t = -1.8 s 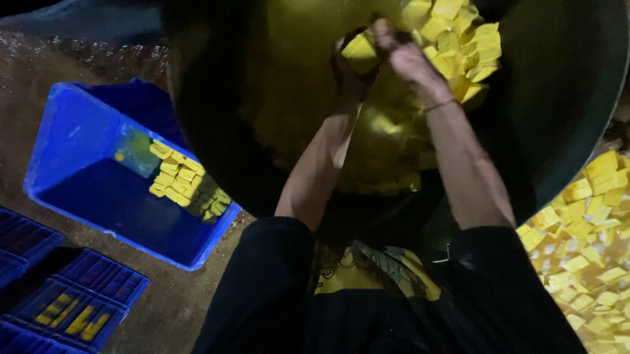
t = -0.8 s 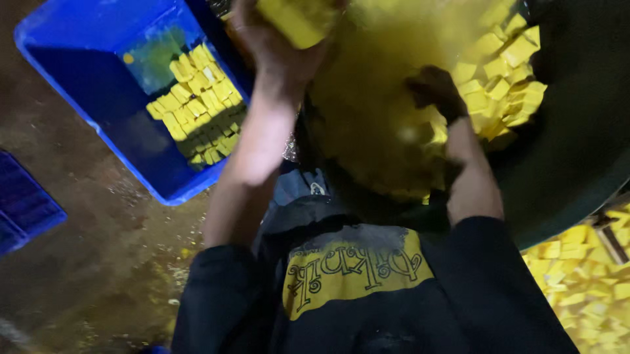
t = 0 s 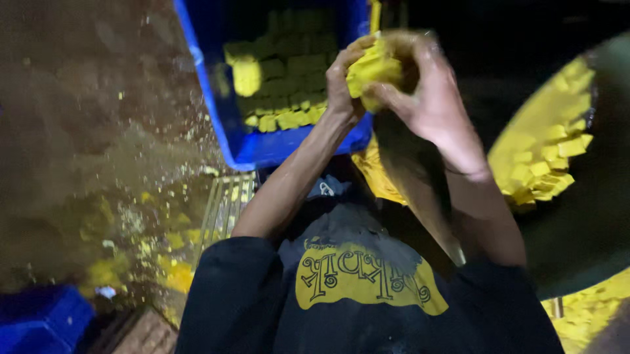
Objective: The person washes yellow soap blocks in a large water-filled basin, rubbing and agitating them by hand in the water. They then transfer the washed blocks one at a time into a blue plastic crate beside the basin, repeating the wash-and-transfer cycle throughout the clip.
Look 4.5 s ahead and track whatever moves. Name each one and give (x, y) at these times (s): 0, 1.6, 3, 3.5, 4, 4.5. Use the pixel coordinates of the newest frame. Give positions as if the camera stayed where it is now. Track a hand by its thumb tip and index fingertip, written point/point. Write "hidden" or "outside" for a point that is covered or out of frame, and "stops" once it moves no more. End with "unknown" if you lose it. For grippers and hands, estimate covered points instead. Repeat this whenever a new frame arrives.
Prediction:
stack of yellow blocks: hidden hidden hidden hidden (512, 93) (535, 78)
left hand: (357, 51)/(375, 36) (483, 198)/(511, 171) (484, 107)/(479, 87) (519, 128)/(511, 109) (535, 69)/(519, 68) (554, 35)/(557, 37)
right hand: (380, 83)/(395, 40) (479, 200)/(485, 187) (552, 94)/(543, 99) (533, 130)/(536, 130) (497, 144)/(500, 127) (452, 102)/(456, 92)

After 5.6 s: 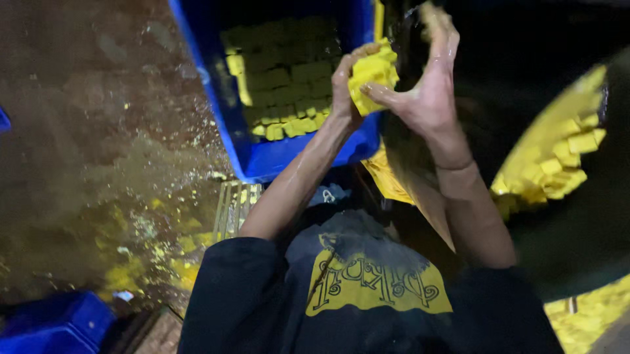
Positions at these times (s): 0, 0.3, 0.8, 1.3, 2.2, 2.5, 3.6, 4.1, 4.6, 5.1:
stack of yellow blocks: (373, 79) (326, 42) hidden hidden hidden hidden hidden hidden hidden hidden
stack of yellow blocks: hidden hidden hidden hidden hidden hidden (500, 140) (482, 127) (459, 110) (426, 87)
left hand: (356, 55)/(379, 47) (302, 10)/(339, 24) (291, 10)/(284, 27) (312, 10)/outside unknown
right hand: (369, 94)/(404, 33) (316, 33)/(307, 23) outside (314, 156)/(319, 137) (475, 176)/(476, 170) (511, 141)/(514, 135) (515, 142)/(511, 135) (477, 157)/(478, 150) (445, 136)/(450, 128) (463, 172)/(473, 146)

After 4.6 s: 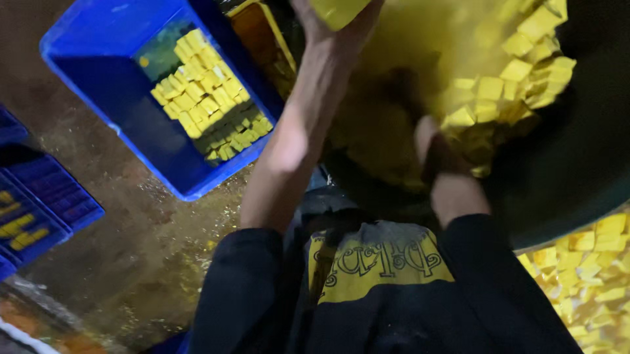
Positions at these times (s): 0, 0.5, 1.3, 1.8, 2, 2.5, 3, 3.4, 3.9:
stack of yellow blocks: (319, 50) (247, 45) (174, 69) hidden hidden hidden hidden hidden hidden
right hand: (366, 81)/(369, 71) (270, 105)/(270, 76) (150, 65)/(157, 70) (168, 85)/(174, 70) (176, 59)/(189, 42) (270, 137)/(266, 100) (426, 117)/(427, 107) (439, 97)/(436, 97) (449, 14)/(449, 1)

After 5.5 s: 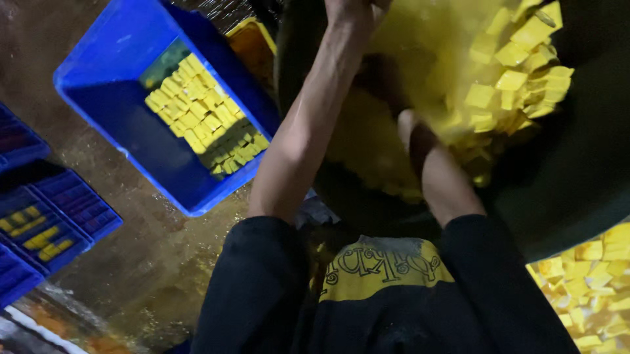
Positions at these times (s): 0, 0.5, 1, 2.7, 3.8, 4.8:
stack of yellow blocks: hidden (237, 31) (217, 86) hidden hidden hidden
right hand: (339, 64)/(354, 57) (370, 72)/(359, 46) (190, 104)/(169, 68) (428, 136)/(442, 106) outside (455, 62)/(461, 45)

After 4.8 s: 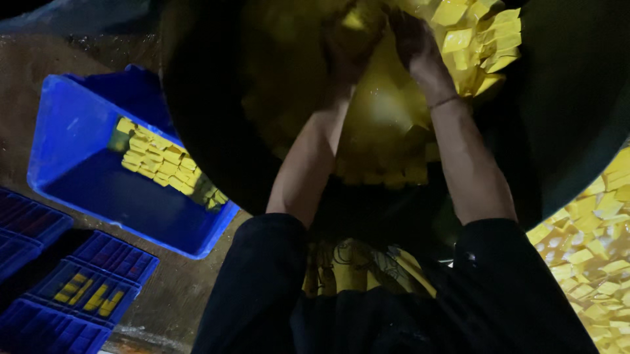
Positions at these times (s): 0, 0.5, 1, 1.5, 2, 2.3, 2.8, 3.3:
stack of yellow blocks: (355, 27) (300, 40) (230, 57) (180, 142) (189, 173) (123, 140) hidden hidden
right hand: (383, 33)/(384, 13) (369, 66)/(390, 69) (328, 91)/(333, 87) (190, 180)/(178, 156) (154, 206)/(137, 171) (120, 148)/(121, 135) (124, 129)/(134, 111) outside

